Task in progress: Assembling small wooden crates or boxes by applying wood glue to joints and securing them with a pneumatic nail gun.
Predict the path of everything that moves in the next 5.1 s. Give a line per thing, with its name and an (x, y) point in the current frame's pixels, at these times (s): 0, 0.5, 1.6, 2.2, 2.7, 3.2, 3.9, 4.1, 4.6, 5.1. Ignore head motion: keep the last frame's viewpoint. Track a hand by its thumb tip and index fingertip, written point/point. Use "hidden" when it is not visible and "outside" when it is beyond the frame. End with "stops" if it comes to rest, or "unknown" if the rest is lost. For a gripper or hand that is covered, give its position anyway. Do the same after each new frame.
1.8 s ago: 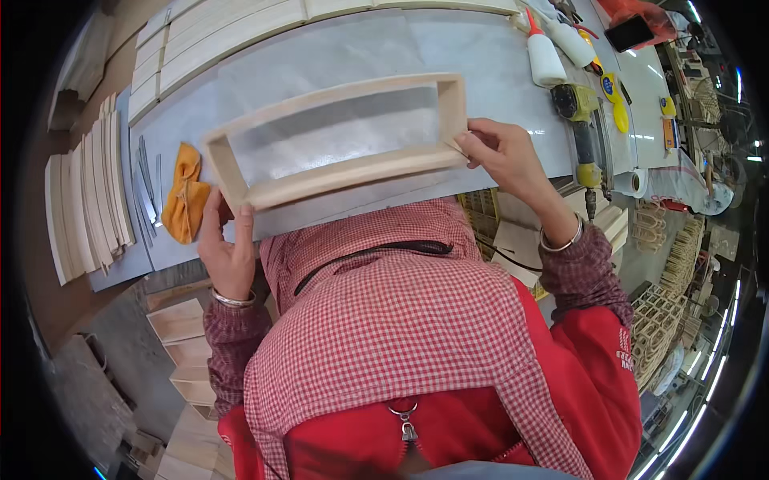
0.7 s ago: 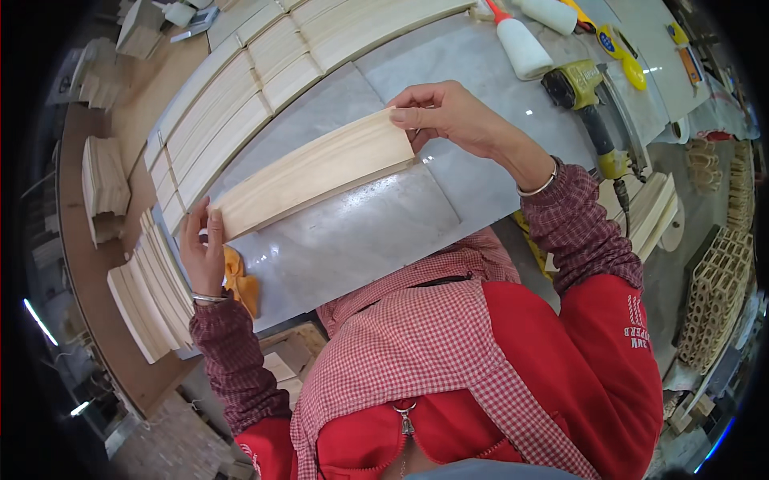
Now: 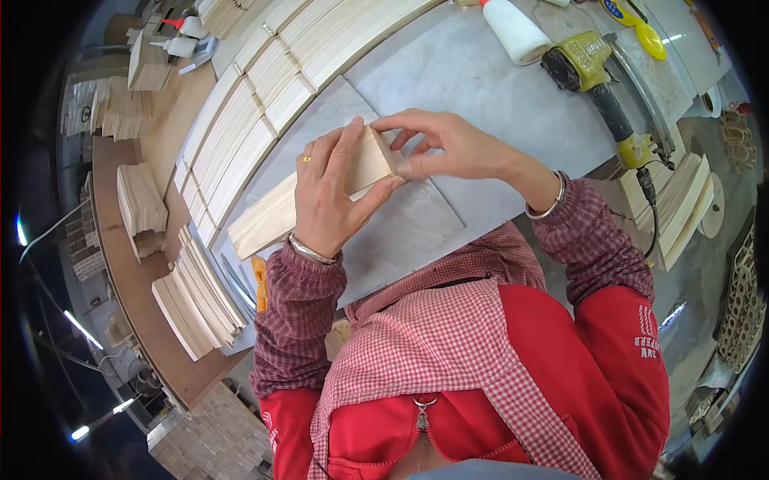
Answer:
rectangular wooden box frame: (300, 202) (327, 188) (300, 205) (313, 193) (315, 191) (315, 191) (315, 192) (316, 190) (316, 190) (295, 208)
yellow pneumatic nail gun: (601, 94) (601, 94) (601, 94) (621, 73) (459, 55) (443, 62) (464, 122) (474, 122) (621, 54) (606, 50)
left hand: (397, 182)/(363, 124) (391, 187)/(361, 129) (390, 182)/(366, 130) (406, 165)/(381, 121) (408, 164)/(381, 120) (408, 160)/(381, 130) (407, 160)/(380, 126) (408, 160)/(381, 126) (409, 163)/(379, 119) (218, 237)/(199, 224)
right hand: (400, 171)/(379, 136) (403, 184)/(373, 136) (520, 123)/(515, 66) (626, 111)/(632, 72) (502, 139)/(471, 70) (489, 122)/(456, 66) (495, 164)/(499, 137) (506, 155)/(511, 129) (619, 92)/(629, 75) (610, 74)/(625, 51)

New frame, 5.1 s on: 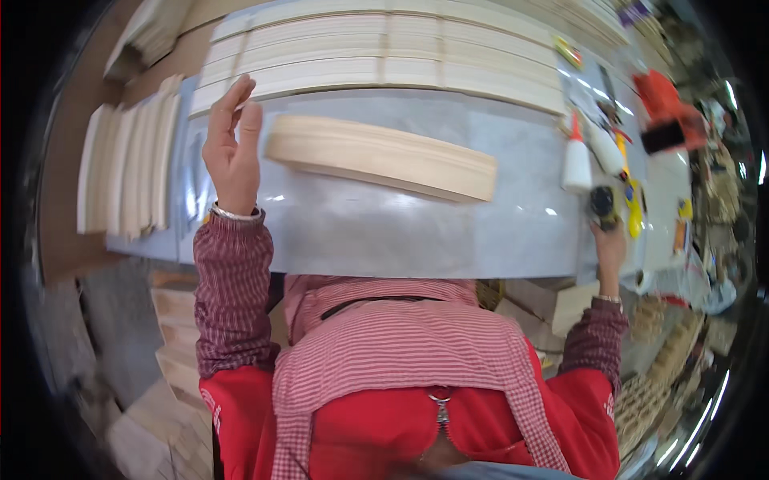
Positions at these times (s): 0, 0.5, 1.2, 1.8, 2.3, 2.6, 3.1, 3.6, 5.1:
rectangular wooden box frame: (382, 157) (370, 166) (402, 182) (402, 181) (409, 182) (393, 183) (414, 186) (417, 190) (406, 183)
yellow pneumatic nail gun: (603, 210) (590, 208) (556, 203) stops
left hand: (270, 111)/(259, 79) (294, 186)/(286, 147) (338, 222)/(317, 163) (344, 218)/(318, 191) (341, 216)/(323, 193) (339, 218)/(317, 192) (324, 207)/(338, 168) (332, 201)/(345, 176) (340, 228)/(325, 161)
right hand: (596, 225)/(614, 218) (512, 188)/(523, 142) (397, 220)/(372, 159) stops

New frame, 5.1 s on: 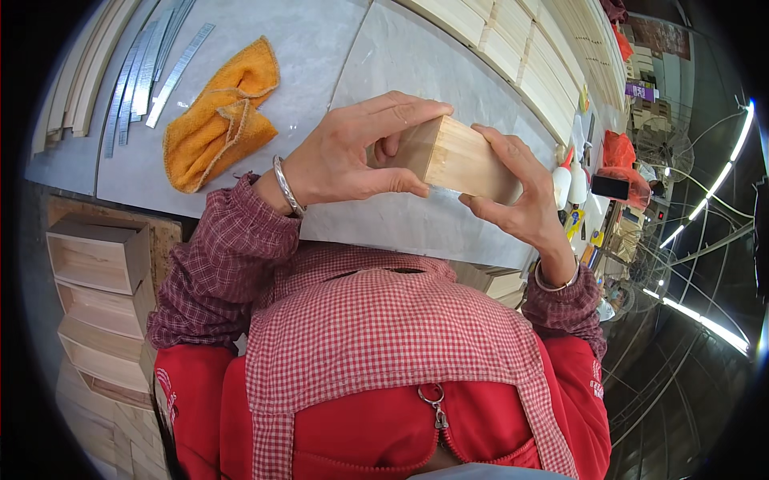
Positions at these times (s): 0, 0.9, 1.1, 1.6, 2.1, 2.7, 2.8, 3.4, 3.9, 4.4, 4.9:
rectangular wooden box frame: (466, 161) (466, 162) (467, 161) (477, 161) (483, 162) (490, 170) (490, 169) (490, 169) (475, 171) (466, 166) (463, 169)
yellow pneumatic nail gun: (561, 224) (561, 224) (561, 224) (561, 224) (561, 224) (551, 227) (552, 224) (601, 254) (578, 184) (576, 164) (574, 181)
left hand: (413, 195)/(448, 114) (421, 194)/(444, 116) (425, 194)/(441, 116) (461, 195)/(444, 106) (455, 173)/(433, 98) (451, 175)/(427, 98) (450, 176)/(425, 98) (458, 179)/(435, 101) (463, 185)/(437, 104) stops
right hand: (472, 203)/(474, 133) (470, 199)/(473, 133) (471, 199)/(474, 131) (466, 196)/(472, 130) (465, 192)/(475, 127) (546, 244)/(562, 233) (543, 241)/(558, 232) (586, 262)/(584, 263) (555, 256)/(566, 210) (553, 234)/(561, 182) (557, 248)/(567, 195)

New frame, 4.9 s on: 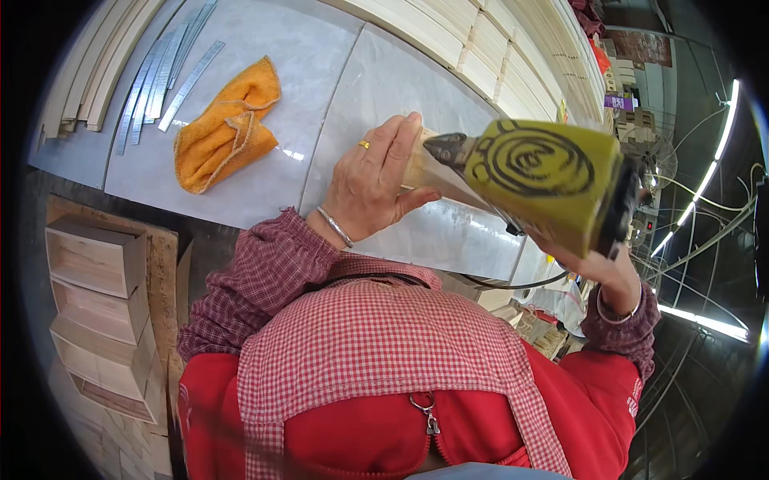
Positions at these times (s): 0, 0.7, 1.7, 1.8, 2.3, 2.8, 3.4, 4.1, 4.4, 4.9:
rectangular wooden box frame: (442, 178) (438, 151) (445, 156) (443, 154) (451, 173) (451, 173) (439, 155) (438, 157) (434, 157) (442, 159)
yellow pneumatic nail gun: (547, 182) (537, 199) (531, 216) (529, 218) (600, 225) (571, 268) (553, 242) (543, 250) stops
left hand: (443, 191)/(419, 119) (444, 190)/(419, 118) (442, 191)/(419, 117) (441, 190)/(417, 117) (387, 181)/(367, 117) (379, 178)/(382, 121) (364, 119)/(341, 96) (349, 114)/(343, 93) (352, 117)/(348, 99) (328, 95)/(323, 80)
right hand: (533, 244)/(540, 195) (540, 267)/(542, 226) (530, 284)/(536, 216) (529, 284)/(537, 212) (573, 257)/(579, 241) (563, 271)/(562, 276) (532, 251)/(537, 253) (530, 224)/(537, 219) (494, 192)/(485, 181) (495, 185)/(478, 180)

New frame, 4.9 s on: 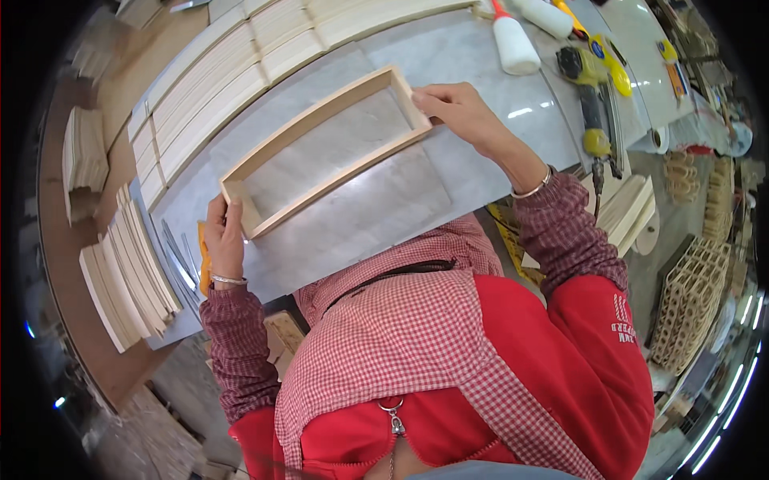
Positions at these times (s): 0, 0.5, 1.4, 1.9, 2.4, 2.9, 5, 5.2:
rectangular wooden box frame: (327, 151) (327, 142) (332, 143) (258, 57) (219, 106) (217, 102) (228, 74) (226, 72)
left hand: (235, 204)/(234, 192) (377, 161)/(356, 136) (403, 141)/(382, 147) (297, 114)/(284, 102) (178, 113)/(197, 129) (186, 100)/(199, 112) (200, 82)/(204, 80) (202, 82)/(205, 81)
right hand: (418, 99)/(411, 106) (392, 107)/(394, 119) (402, 112)/(395, 113) (334, 41)/(292, 8) (240, 29)/(222, 18) (592, 100)/(608, 80) unknown

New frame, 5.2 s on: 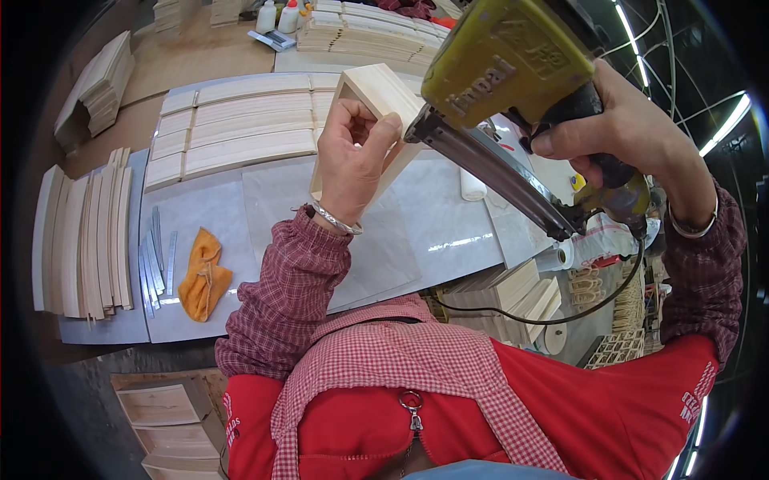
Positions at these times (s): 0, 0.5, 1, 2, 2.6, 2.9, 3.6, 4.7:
rectangular wooden box frame: (375, 124) (381, 128) (382, 129) (330, 156) (325, 177) (337, 161) (333, 219) (325, 217)
yellow pneumatic nail gun: (523, 96) (544, 99) (535, 99) (530, 200) (504, 202) (509, 204) stops
left hand: (392, 121)/(379, 120) (390, 121)/(377, 118) (388, 120)/(374, 117) (309, 131)/(313, 131) (288, 129)/(298, 133) (329, 179)/(326, 174) (335, 248)/(334, 242) (236, 221)/(237, 218)
right hand: (539, 152)/(535, 123) (554, 142)/(553, 125) (546, 146)/(541, 123) (524, 212)/(531, 212) (500, 211)/(514, 208) (498, 203)/(512, 193) (466, 188)/(483, 180) (426, 185)/(416, 187)

